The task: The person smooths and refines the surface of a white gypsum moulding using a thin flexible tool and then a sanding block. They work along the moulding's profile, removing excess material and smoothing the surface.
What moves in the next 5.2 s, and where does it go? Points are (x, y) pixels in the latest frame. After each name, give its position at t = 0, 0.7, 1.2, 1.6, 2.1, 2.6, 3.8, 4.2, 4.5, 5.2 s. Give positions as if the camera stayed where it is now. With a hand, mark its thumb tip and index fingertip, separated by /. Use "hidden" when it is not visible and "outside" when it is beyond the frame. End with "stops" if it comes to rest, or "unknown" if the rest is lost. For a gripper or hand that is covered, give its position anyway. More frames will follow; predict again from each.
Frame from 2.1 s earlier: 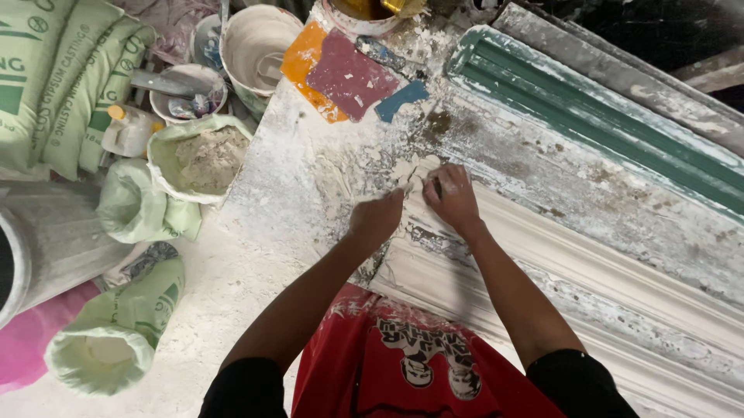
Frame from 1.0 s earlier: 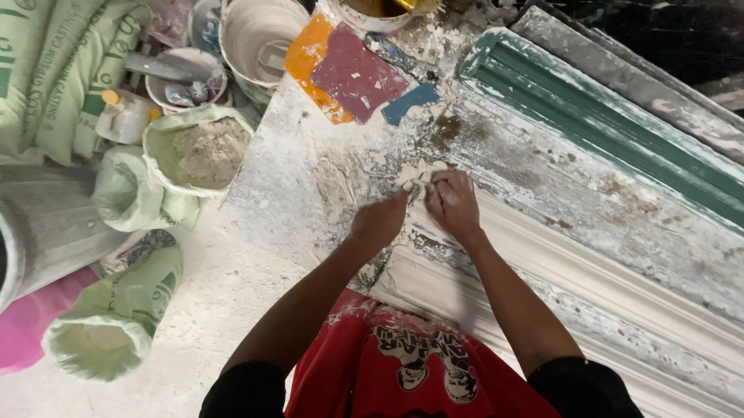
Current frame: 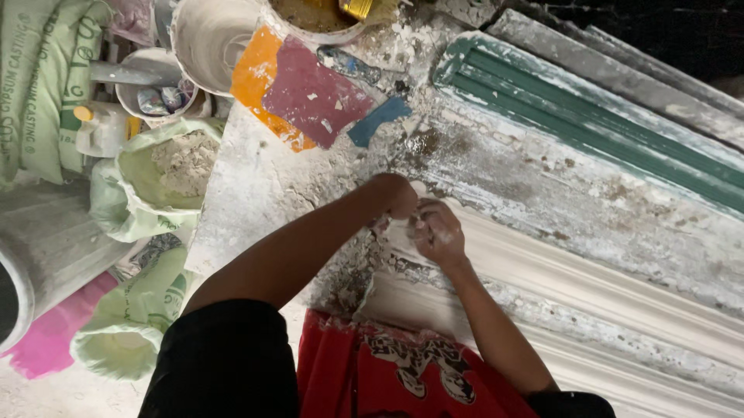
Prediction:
plaster-crusted scraper knife with purple handle: (414, 225) (442, 236) (484, 237) (481, 235) (486, 232) (449, 214) (418, 201) (510, 236) (448, 214) (686, 303)
left hand: (410, 196)/(406, 187) (442, 254)/(437, 236) (449, 245)/(442, 215) (437, 229)/(414, 199) (452, 230)/(459, 220) (413, 218)/(420, 199) (383, 188)/(411, 190) (479, 218)/(493, 219) (429, 201)/(451, 204) (671, 294)/(660, 288)
right hand: (418, 217)/(420, 220) (448, 283)/(453, 238) (495, 259)/(491, 228) (500, 258)/(492, 228) (490, 246)/(484, 224) (458, 229)/(450, 205) (567, 315)/(585, 302) (563, 315)/(590, 301) (578, 322)/(603, 311) (563, 316)/(591, 307)

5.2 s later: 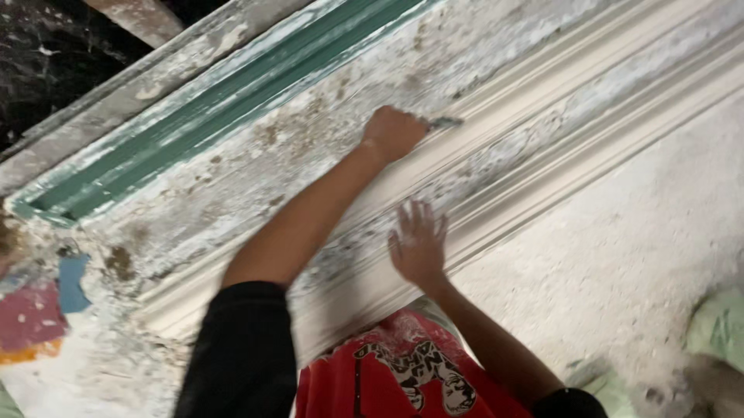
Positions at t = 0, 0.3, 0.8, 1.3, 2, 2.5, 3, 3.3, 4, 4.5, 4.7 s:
plaster-crusted scraper knife with purple handle: (436, 123) (391, 152) (565, 45) (599, 25) outside outside outside outside outside outside outside
left hand: (416, 132)/(413, 135) (364, 162)/(385, 140) (540, 58)/(538, 53) (577, 38)/(573, 36) outside outside outside outside outside outside outside
right hand: (393, 228)/(404, 198) (519, 145)/(538, 112) (534, 138)/(543, 109) (525, 164)/(530, 129) (737, 18)/outside outside outside outside outside (730, 5)/outside (730, 12)/outside

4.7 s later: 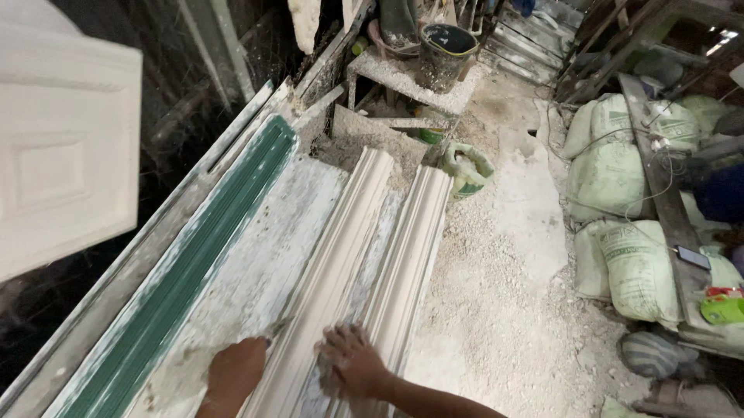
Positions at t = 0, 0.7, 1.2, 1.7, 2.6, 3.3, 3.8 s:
plaster-crusted scraper knife with purple handle: (276, 331) (272, 330) (277, 335) (284, 350) (324, 248) (345, 206) (351, 199)
left hand: (260, 353)/(261, 351) (259, 342)/(253, 346) (262, 367)/(263, 367) (261, 388)/(273, 360) (320, 264)/(321, 260) (334, 221)/(335, 212) (342, 213)/(342, 206)
right hand: (332, 374)/(319, 343) (351, 300)/(340, 275) (351, 297)/(343, 274) (363, 297)/(345, 272) (360, 299)/(343, 272) (364, 304)/(352, 284) (388, 202)/(379, 180)

